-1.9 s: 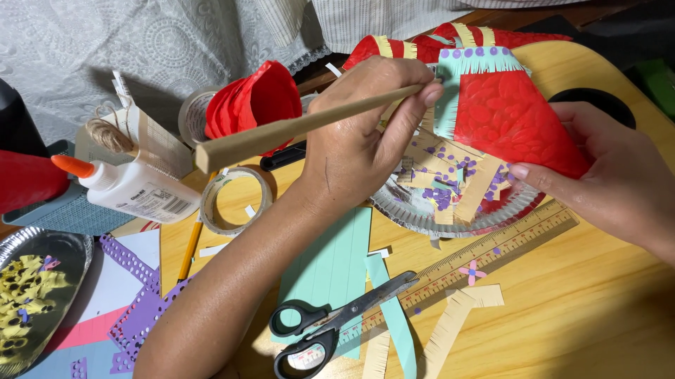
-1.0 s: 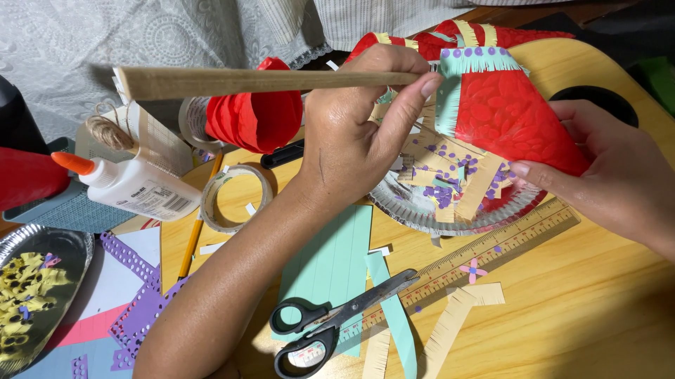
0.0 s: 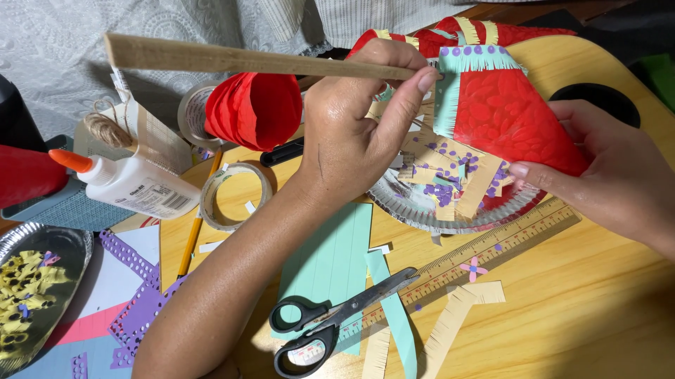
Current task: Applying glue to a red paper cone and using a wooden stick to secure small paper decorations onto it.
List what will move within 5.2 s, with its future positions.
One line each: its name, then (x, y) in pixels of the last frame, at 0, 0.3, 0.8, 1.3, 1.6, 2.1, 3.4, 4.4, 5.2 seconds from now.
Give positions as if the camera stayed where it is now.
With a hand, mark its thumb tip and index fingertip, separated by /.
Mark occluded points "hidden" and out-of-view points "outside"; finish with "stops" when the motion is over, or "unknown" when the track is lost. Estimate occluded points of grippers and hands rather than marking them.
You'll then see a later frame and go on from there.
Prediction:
long wooden stick: (276, 63) (271, 50) (338, 41) (362, 63) (376, 71) (380, 72) (420, 82) (375, 71) (411, 88)
red paper cone with mint fringe: (503, 109) (503, 109) (507, 104) (515, 91) (514, 92) (515, 93) (523, 88) (521, 87) (517, 90)
left hand: (429, 73)/(424, 82) (425, 70)/(420, 80) (392, 54)/(395, 59) (407, 106)/(409, 107) (424, 116)/(423, 116) (427, 120)/(426, 120) (452, 133)/(452, 127) (409, 88)/(417, 104) (439, 150)/(437, 153)
right hand: (516, 171)/(529, 128) (516, 172)/(526, 134) (520, 164)/(532, 128) (531, 153)/(545, 108) (531, 152)/(546, 111) (531, 154)/(545, 111) (537, 146)/(551, 98) stops

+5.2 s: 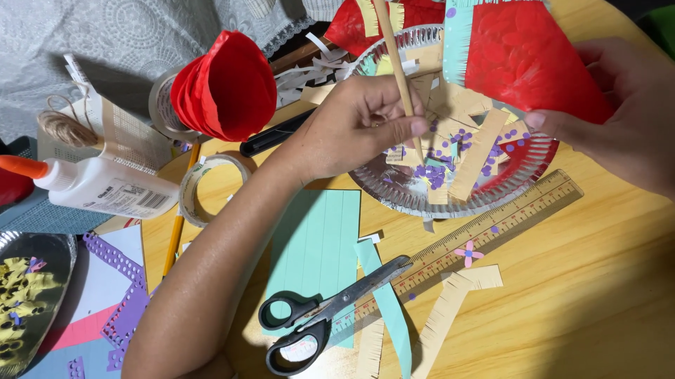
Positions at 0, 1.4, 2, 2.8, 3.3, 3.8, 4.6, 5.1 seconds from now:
long wooden stick: (394, 58) (380, 64) (404, 71) (361, 54) (334, 27) (264, 55) (270, 53) (274, 53)
red paper cone with mint fringe: (513, 54) (509, 64) (509, 64) (509, 62) (508, 67) (502, 72) stops
small purple paper dot: hidden hidden hidden (421, 134) (433, 80) (434, 57) stops
left hand: (427, 126)/(426, 129) (400, 94)/(395, 105) (426, 120)/(418, 128) (395, 73)/(393, 94) (383, 46)/(388, 42) (392, 55)/(401, 53) (397, 57)/(402, 58) (401, 60)/(403, 57)
right hand: (532, 119)/(547, 63) (528, 125)/(541, 67) (529, 126)/(546, 67) (529, 125)/(542, 66) (529, 127)/(541, 75) (526, 132)/(537, 85) stops

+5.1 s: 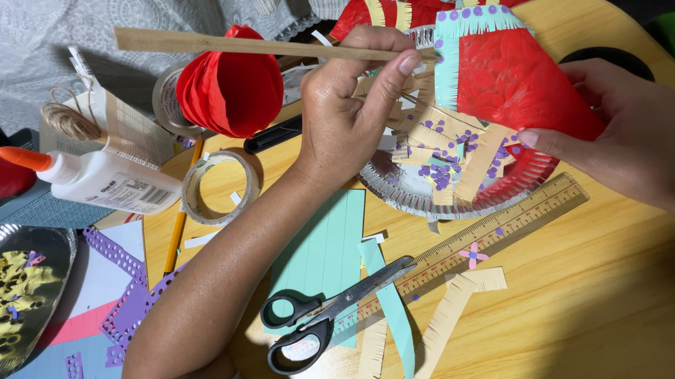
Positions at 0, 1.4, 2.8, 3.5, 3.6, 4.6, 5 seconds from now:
long wooden stick: (282, 48) (340, 30) (347, 40) (381, 45) (380, 45) (333, 20) (337, 22)
red paper cone with mint fringe: (505, 76) (516, 68) (519, 65) (519, 63) (519, 63) (506, 82) (500, 95)
small purple paper dot: (439, 58) (462, 26) (466, 20) (467, 20) (468, 19) (447, 46) (440, 58)
small purple paper dot: hidden hidden hidden (441, 128) (442, 129) (446, 66) (447, 68)
left hand: (410, 58)/(412, 55) (387, 53)/(392, 62) (403, 70)/(407, 74) (438, 102)/(434, 104) (438, 104)/(434, 104) (385, 35)/(394, 30) (389, 37)/(397, 35)
right hand: (530, 137)/(540, 86) (534, 129)/(538, 108) (536, 125)/(541, 103) (536, 123)/(542, 94) (536, 123)/(542, 93) (527, 139)/(529, 122) (527, 148)/(528, 140)

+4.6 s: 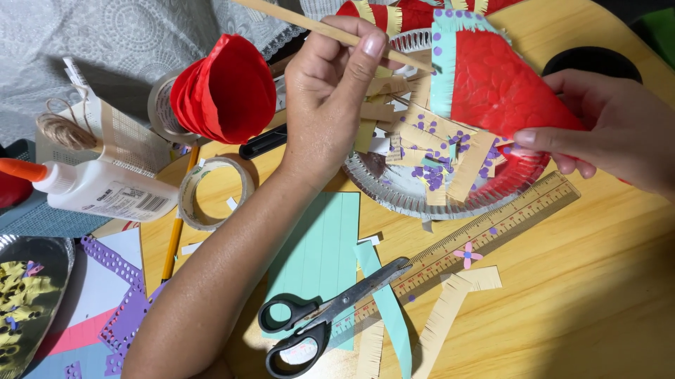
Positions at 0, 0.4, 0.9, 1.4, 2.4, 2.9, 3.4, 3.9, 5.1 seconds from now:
long wooden stick: (322, 28) (326, 31) (326, 32) (326, 33) (373, 54) (386, 51) (345, 39) (377, 53) (403, 132)
red paper cone with mint fringe: (497, 84) (492, 97) (492, 99) (493, 99) (536, 62) (533, 62) (520, 71) (529, 66) (521, 92)
left hand: (374, 42)/(383, 37) (377, 44)/(385, 42) (379, 48)/(386, 47) (381, 49)/(388, 50) (420, 94)/(419, 95) (427, 104)/(423, 108) (390, 60)/(397, 60) (416, 87)/(414, 94) (438, 194)/(436, 196)
right hand: (519, 140)/(521, 123) (519, 149)/(521, 141) (521, 149)/(520, 140) (521, 150)/(519, 140) (562, 99)/(546, 78) (558, 97)/(542, 88) (548, 109)/(536, 103) (550, 105)/(543, 100) (521, 130)/(521, 116)

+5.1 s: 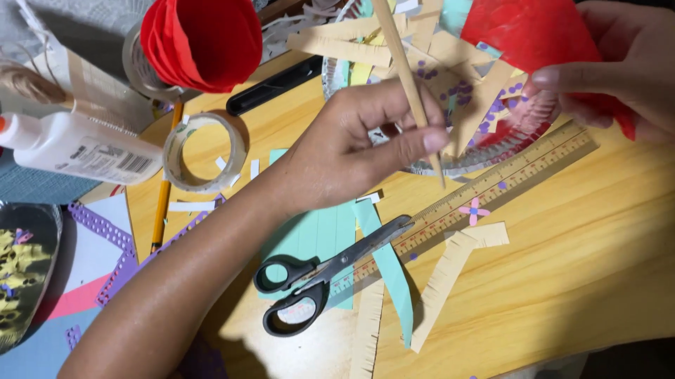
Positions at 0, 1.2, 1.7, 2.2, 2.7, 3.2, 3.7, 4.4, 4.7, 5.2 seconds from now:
long wooden stick: (403, 68) (494, 246) (489, 258) (394, 220) (133, 28) (34, 49) (45, 65) (72, 85) (88, 87) (110, 88)
red paper cone with mint fringe: (536, 29) hidden hidden (592, 133) (473, 74) (468, 101) (458, 103) stops
small purple paper dot: hidden outside outside (478, 328) (415, 109) (370, 88) (363, 102) hidden hidden hidden
left hand: (442, 141)/(439, 144) (490, 371)/(480, 355) outside/(481, 367) (441, 268)/(444, 261) (331, 75)/(342, 66) (322, 77)/(330, 71) (340, 94)/(340, 99) (344, 95)/(347, 94) (348, 98)/(352, 89) (348, 98)/(352, 89)

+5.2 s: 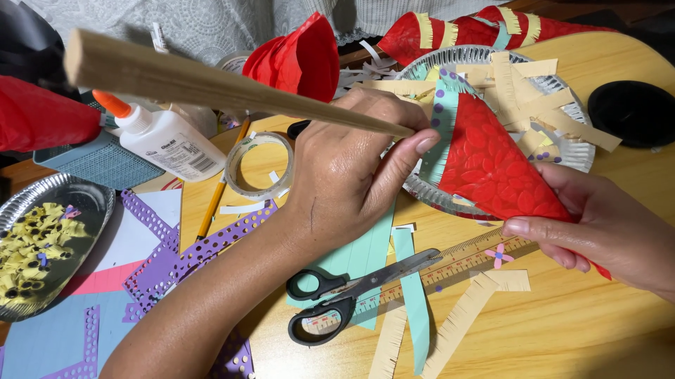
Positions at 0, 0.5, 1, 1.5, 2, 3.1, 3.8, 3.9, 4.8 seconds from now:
long wooden stick: (253, 97) (280, 55) (241, 62) (258, 77) (248, 73) (385, 100) (531, 138) (530, 138) (295, 19)
red paper cone with mint fringe: (485, 161) (495, 151) (502, 136) (498, 140) (497, 140) (546, 117) (558, 122) (558, 122) (523, 119)
small purple paper dot: (530, 244) (530, 244) (530, 244) (530, 244) (530, 244) (530, 244) (540, 243) (538, 244) (492, 77)
left hand: (427, 133)/(425, 129) (371, 88)/(375, 91) (390, 100)/(395, 97) (400, 105)/(405, 104) (397, 106)/(402, 107) (450, 164)/(451, 165) (553, 225)/(539, 224) (552, 227)/(545, 217) (456, 64)/(453, 69)
right hand: (510, 228)/(502, 206) (517, 214)/(507, 208) (516, 209)/(521, 201) (514, 213)/(504, 187) (515, 213)/(511, 195) (551, 159)/(545, 152) (547, 153)/(564, 160) (546, 152)/(562, 157) (537, 178)/(529, 179)

